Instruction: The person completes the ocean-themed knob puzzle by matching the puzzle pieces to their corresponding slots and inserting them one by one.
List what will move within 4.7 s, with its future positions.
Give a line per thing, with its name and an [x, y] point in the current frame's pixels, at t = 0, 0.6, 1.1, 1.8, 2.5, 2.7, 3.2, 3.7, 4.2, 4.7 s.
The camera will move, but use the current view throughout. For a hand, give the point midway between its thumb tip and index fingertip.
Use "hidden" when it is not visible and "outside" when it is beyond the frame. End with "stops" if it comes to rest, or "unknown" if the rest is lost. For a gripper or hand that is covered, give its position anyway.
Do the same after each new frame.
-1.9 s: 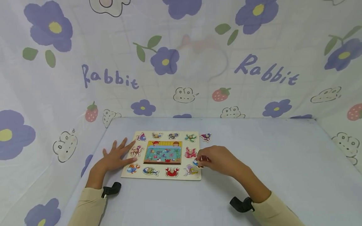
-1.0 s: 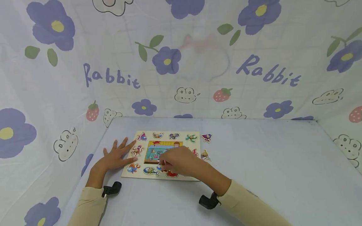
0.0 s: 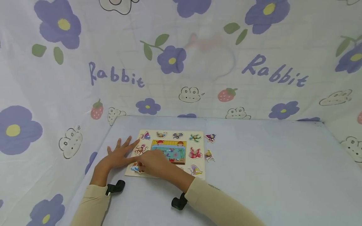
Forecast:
right hand: [146, 163] [141, 160] [141, 160] [142, 160] [162, 157] [169, 153] [184, 145] [203, 139] [209, 148] [209, 151]

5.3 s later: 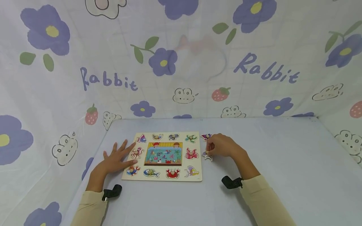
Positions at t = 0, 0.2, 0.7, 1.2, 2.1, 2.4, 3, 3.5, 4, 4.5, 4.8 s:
yellow and lavender fish puzzle piece: [208, 155] [207, 154] [208, 154] [208, 154] [193, 162] [191, 167] [190, 171] stops
right hand: [209, 150] [210, 149] [209, 150] [209, 150] [197, 157] [194, 163] [193, 167] [193, 167] [194, 149] [203, 132] [205, 133]

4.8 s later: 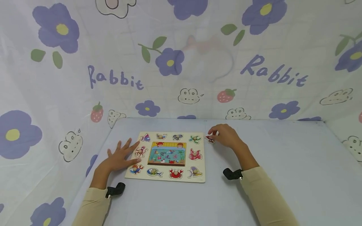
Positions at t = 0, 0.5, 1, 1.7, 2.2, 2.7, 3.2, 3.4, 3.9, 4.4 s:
red and purple fish puzzle piece: [211, 138] [211, 138] [213, 140] [207, 135] [181, 140] [163, 140] [150, 139] [146, 139] stops
right hand: [210, 134] [212, 136] [214, 138] [208, 134] [186, 138] [170, 138] [159, 138] [156, 137] [152, 137] [151, 136]

